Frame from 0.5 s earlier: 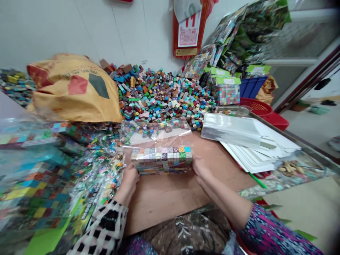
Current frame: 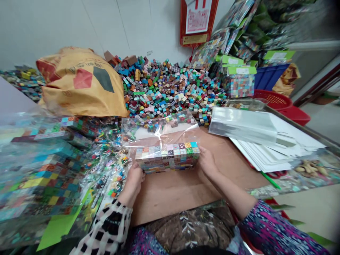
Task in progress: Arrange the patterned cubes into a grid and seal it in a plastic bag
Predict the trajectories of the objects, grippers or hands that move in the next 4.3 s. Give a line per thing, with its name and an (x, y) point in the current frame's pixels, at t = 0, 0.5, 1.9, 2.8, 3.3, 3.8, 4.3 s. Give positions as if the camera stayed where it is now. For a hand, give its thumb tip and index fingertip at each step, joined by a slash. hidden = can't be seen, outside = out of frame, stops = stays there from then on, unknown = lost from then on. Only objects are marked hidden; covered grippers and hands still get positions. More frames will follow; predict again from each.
left hand: (145, 168)/(143, 164) (143, 174)/(140, 172) (144, 176)/(143, 184) (142, 178)/(142, 182) unknown

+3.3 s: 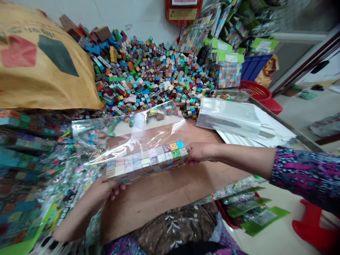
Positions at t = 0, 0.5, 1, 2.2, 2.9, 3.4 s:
clear plastic bag with grid of patterned cubes: (146, 161) (153, 161) (152, 161) (151, 162) (152, 164) (152, 165)
right hand: (185, 165)/(185, 165) (175, 164)/(174, 164) (175, 163)/(178, 167) (184, 162)/(176, 157) (177, 159)/(175, 160) (182, 164)/(175, 161)

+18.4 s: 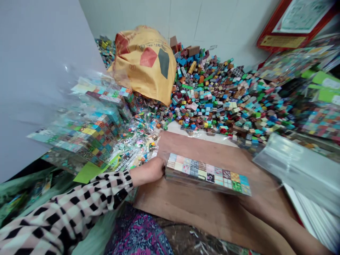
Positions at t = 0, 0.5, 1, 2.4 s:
clear plastic bag with grid of patterned cubes: (207, 175) (205, 175) (200, 172) (198, 167)
right hand: (227, 178)/(216, 172) (229, 182)/(221, 178) (224, 180)/(213, 178) (247, 175)/(238, 173)

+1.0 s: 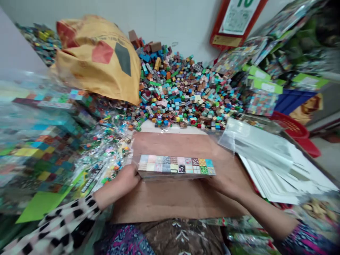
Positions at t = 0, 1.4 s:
left hand: (142, 174)/(146, 171) (153, 172)/(148, 159)
right hand: (196, 169)/(188, 169) (212, 160)/(206, 160)

